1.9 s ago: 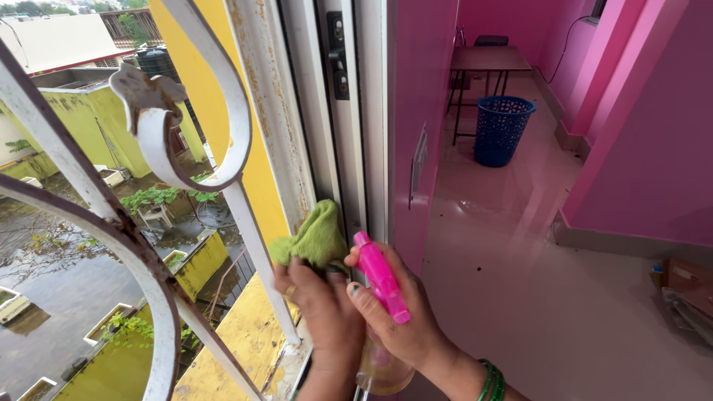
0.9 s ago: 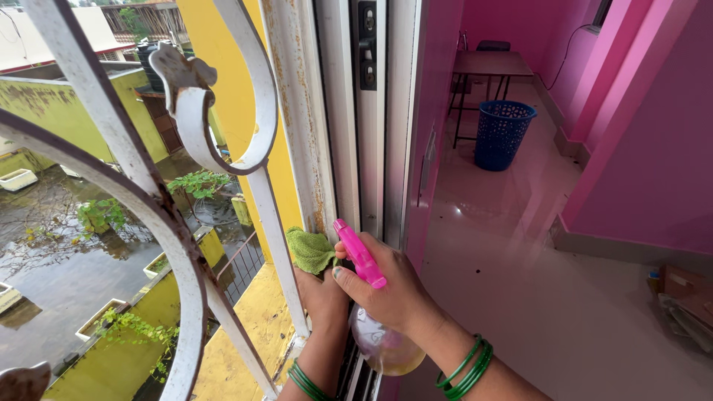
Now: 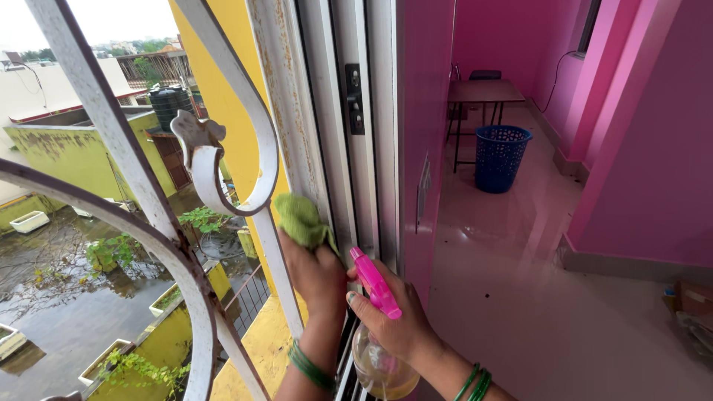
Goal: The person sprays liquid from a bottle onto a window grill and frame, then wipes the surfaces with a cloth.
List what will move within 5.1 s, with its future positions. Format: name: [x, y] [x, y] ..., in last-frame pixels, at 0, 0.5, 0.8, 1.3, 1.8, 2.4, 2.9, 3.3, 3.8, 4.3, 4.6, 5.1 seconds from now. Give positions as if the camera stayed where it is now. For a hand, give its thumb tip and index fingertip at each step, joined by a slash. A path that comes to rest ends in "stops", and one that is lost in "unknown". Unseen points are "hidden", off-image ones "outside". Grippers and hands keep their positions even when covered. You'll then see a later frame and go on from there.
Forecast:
green cleaning cloth: [302, 221] [309, 208] [316, 205] [322, 245] [324, 253] [338, 286] [323, 246] [319, 206] [314, 205] [310, 195] [306, 188] [303, 179]
clear spray bottle with pink trigger: [380, 329] [385, 331] [385, 323] [379, 325] [381, 324] [381, 329] [386, 329] [392, 335] [398, 336] [394, 331] [390, 331] [388, 325]
left hand: [319, 250]/[284, 231] [324, 241]/[289, 215] [331, 244]/[307, 212] [330, 279]/[318, 248] [345, 285]/[313, 255] [350, 301]/[326, 275] [342, 271]/[312, 244] [320, 228]/[308, 198] [325, 243]/[300, 198] [327, 238]/[313, 191] [332, 222]/[302, 182] [315, 210]/[295, 169]
right hand: [351, 296]/[352, 274] [357, 300]/[354, 269] [357, 294]/[356, 271] [356, 298]/[354, 274] [360, 295]/[358, 269] [361, 305]/[353, 276] [366, 306]/[359, 273] [374, 312]/[365, 280] [378, 309]/[369, 278] [374, 308]/[367, 277] [371, 311]/[363, 277] [370, 310]/[360, 277]

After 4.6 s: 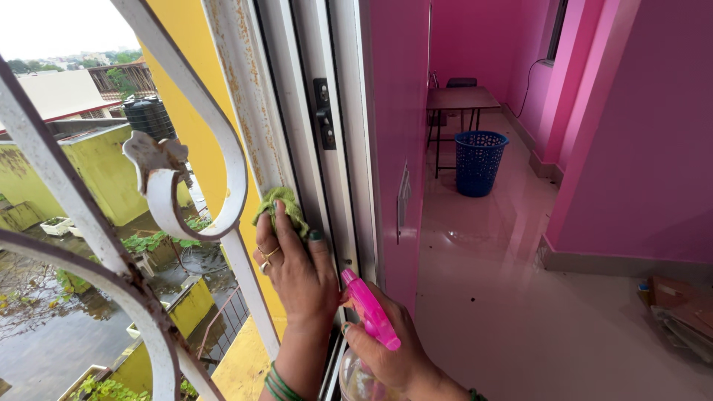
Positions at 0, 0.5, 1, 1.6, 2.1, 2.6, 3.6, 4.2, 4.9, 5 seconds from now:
green cleaning cloth: [283, 211] [280, 202] [283, 179] [280, 200] [277, 172] [277, 151] [240, 38] [239, 5] outside outside
clear spray bottle with pink trigger: [371, 350] [369, 343] [368, 330] [366, 340] [373, 341] [365, 336] [372, 329] [366, 319] [362, 306] [364, 307]
left hand: [310, 243]/[278, 205] [292, 233]/[271, 193] [305, 221]/[284, 180] [307, 237]/[282, 198] [305, 222]/[278, 177] [321, 195]/[275, 149] [282, 110]/[230, 30] [289, 84]/[225, 6] [278, 72]/outside [280, 79]/[225, 1]
right hand: [351, 331]/[343, 297] [351, 330]/[340, 297] [352, 316]/[343, 286] [353, 326]/[344, 299] [359, 323]/[349, 291] [350, 325]/[343, 292] [358, 322]/[352, 282] [350, 317]/[344, 289] [347, 297]/[343, 294] [348, 298]/[344, 292]

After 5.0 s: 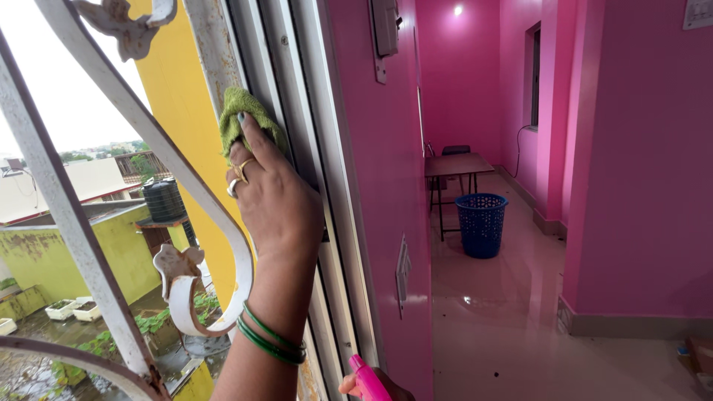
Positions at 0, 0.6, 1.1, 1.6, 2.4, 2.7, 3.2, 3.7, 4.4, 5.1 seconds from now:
green cleaning cloth: [247, 123] [250, 105] [247, 112] [259, 124] [236, 54] [257, 94] [244, 62] [224, 10] outside outside
clear spray bottle with pink trigger: [371, 389] [378, 385] [369, 386] [368, 348] [348, 199] [358, 188] [352, 189] [346, 167] [343, 162] [348, 159]
left hand: [283, 179]/[238, 125] [284, 157]/[231, 109] [283, 178]/[242, 120] [289, 177]/[241, 125] [284, 112]/[216, 56] [299, 129]/[245, 106] [284, 106]/[238, 79] [251, 55]/[213, 6] [253, 26]/outside [251, 13]/[251, 9]
right hand: [354, 379]/[350, 372] [354, 380]/[351, 363] [345, 380]/[342, 352] [337, 345]/[332, 301] [283, 118]/[279, 87] [289, 98]/[283, 95] [292, 96]/[284, 96] [293, 53]/[284, 85] [286, 50]/[280, 79] [293, 49]/[288, 79]

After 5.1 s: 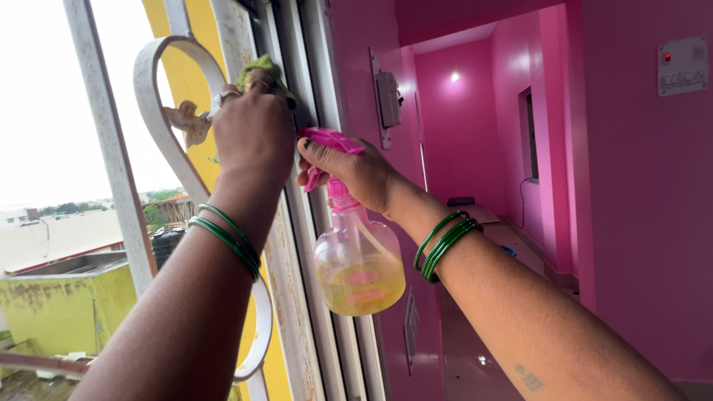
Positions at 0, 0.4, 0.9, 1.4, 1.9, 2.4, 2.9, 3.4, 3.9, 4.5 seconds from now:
green cleaning cloth: [265, 80] [262, 71] [281, 127] [271, 117] [275, 130] [275, 141] [286, 153] [278, 130] [277, 139] [275, 146]
clear spray bottle with pink trigger: [351, 227] [352, 229] [360, 237] [359, 236] [364, 240] [368, 269] [375, 270] [371, 271] [370, 274] [372, 276]
left hand: [273, 110]/[273, 106] [267, 104]/[268, 95] [292, 148]/[287, 138] [296, 154]/[285, 137] [309, 165]/[284, 133] [294, 166]/[262, 138] [298, 181]/[293, 163] [290, 164]/[287, 150] [294, 174]/[281, 147] [300, 183]/[281, 148]
right hand: [306, 141]/[301, 163] [303, 146]/[302, 170] [310, 155]/[301, 167] [310, 153]/[297, 171] [315, 161]/[309, 181] [322, 190]/[308, 174] [326, 196]/[310, 179] [327, 195]/[311, 194] [323, 201]/[310, 185] [327, 199]/[309, 186]

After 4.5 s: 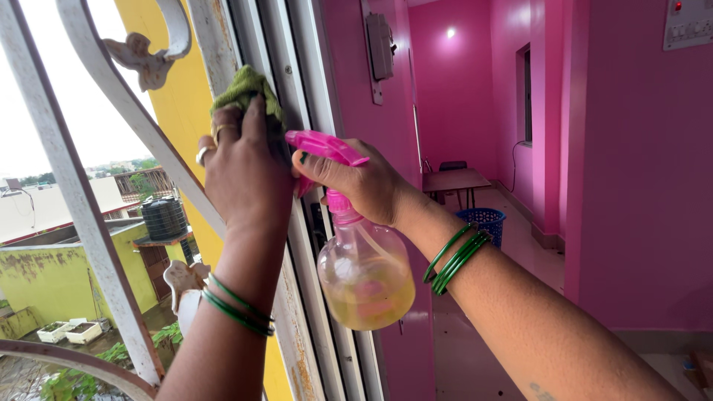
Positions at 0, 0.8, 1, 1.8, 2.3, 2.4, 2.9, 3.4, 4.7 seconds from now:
green cleaning cloth: [248, 97] [257, 143] [260, 151] [257, 158] [270, 197] [270, 197] [264, 176] [272, 214] [290, 299]
clear spray bottle with pink trigger: [356, 236] [353, 242] [354, 245] [352, 246] [353, 249] [354, 250] [358, 253] [360, 266] [380, 386]
left hand: [278, 139]/[256, 99] [275, 182]/[259, 140] [282, 189]/[258, 144] [290, 203]/[259, 158] [298, 234]/[271, 197] [298, 235]/[269, 196] [294, 215]/[270, 176] [302, 252]/[280, 214] [308, 336]/[292, 302]
right hand: [305, 154]/[288, 141] [307, 170]/[298, 180] [309, 172]/[296, 174] [325, 166]/[301, 182] [319, 173]/[298, 181] [320, 174]/[298, 174] [320, 179]/[299, 174] [314, 192]/[298, 189] [320, 339]/[327, 321]

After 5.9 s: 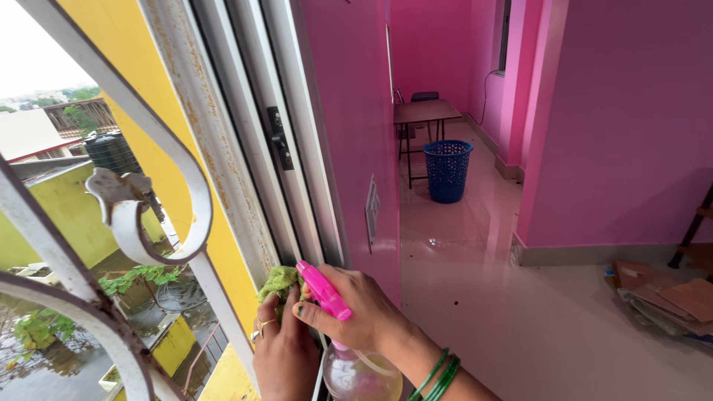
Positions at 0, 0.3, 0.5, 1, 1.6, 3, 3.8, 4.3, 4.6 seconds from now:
green cleaning cloth: [281, 284] [279, 289] [284, 296] [307, 340] hidden [299, 304] [341, 329] [342, 344] [342, 326]
clear spray bottle with pink trigger: [350, 349] [357, 344] [355, 349] [360, 358] [334, 374] [265, 372] [276, 393] [285, 393] [285, 391]
left hand: [299, 318]/[292, 287] [297, 316]/[292, 291] [302, 325]/[299, 300] [307, 364]/[311, 353] [356, 384]/[321, 287] [285, 332]/[276, 295] [298, 340]/[295, 316] [305, 340]/[299, 318] [304, 336]/[297, 312]
right hand: [297, 309]/[311, 293] [307, 311]/[321, 293] [305, 315]/[321, 299] [312, 317]/[324, 300] [306, 318]/[304, 304] [299, 360]/[294, 318] [317, 358]/[312, 345] [327, 365]/[322, 356] [322, 355]/[320, 345]

